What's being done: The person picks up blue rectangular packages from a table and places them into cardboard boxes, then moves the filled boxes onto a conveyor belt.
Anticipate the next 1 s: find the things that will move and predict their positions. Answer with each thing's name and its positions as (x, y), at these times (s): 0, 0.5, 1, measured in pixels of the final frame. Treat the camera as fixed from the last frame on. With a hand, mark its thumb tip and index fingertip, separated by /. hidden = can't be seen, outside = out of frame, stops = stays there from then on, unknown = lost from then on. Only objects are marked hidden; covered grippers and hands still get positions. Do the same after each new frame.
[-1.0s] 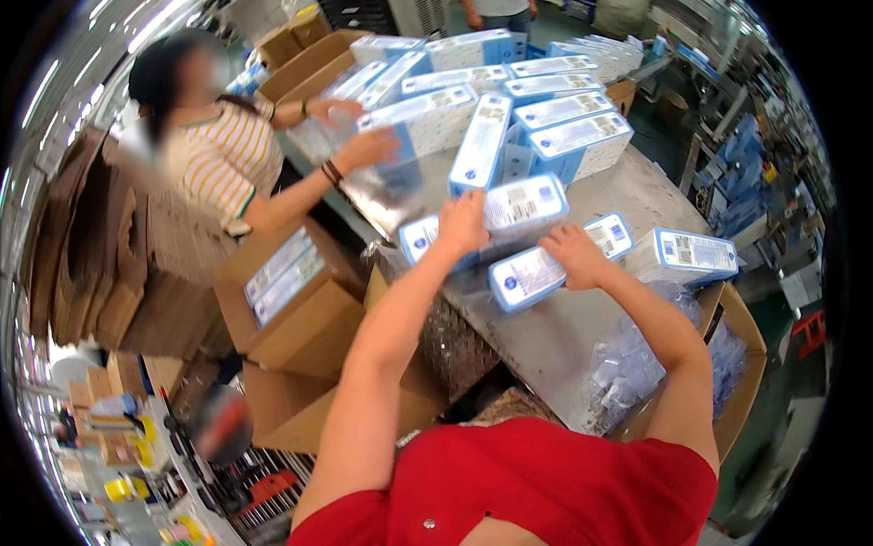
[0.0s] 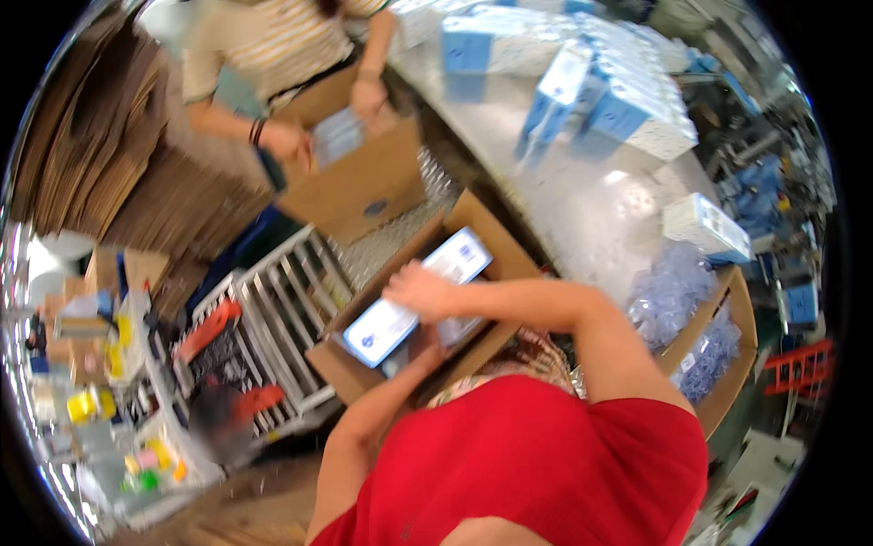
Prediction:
blue and white rectangular package: (447, 332) (469, 329) (469, 329)
blue and white rectangular package: (417, 296) (440, 308) (440, 308)
blue and white rectangular package: (644, 120) (644, 120) (634, 139)
left hand: (450, 345)/(434, 313) (489, 279)/(490, 270) (542, 126)/(534, 86)
right hand: (420, 310)/(393, 293) (558, 143)/(559, 133) (616, 164)/(610, 125)

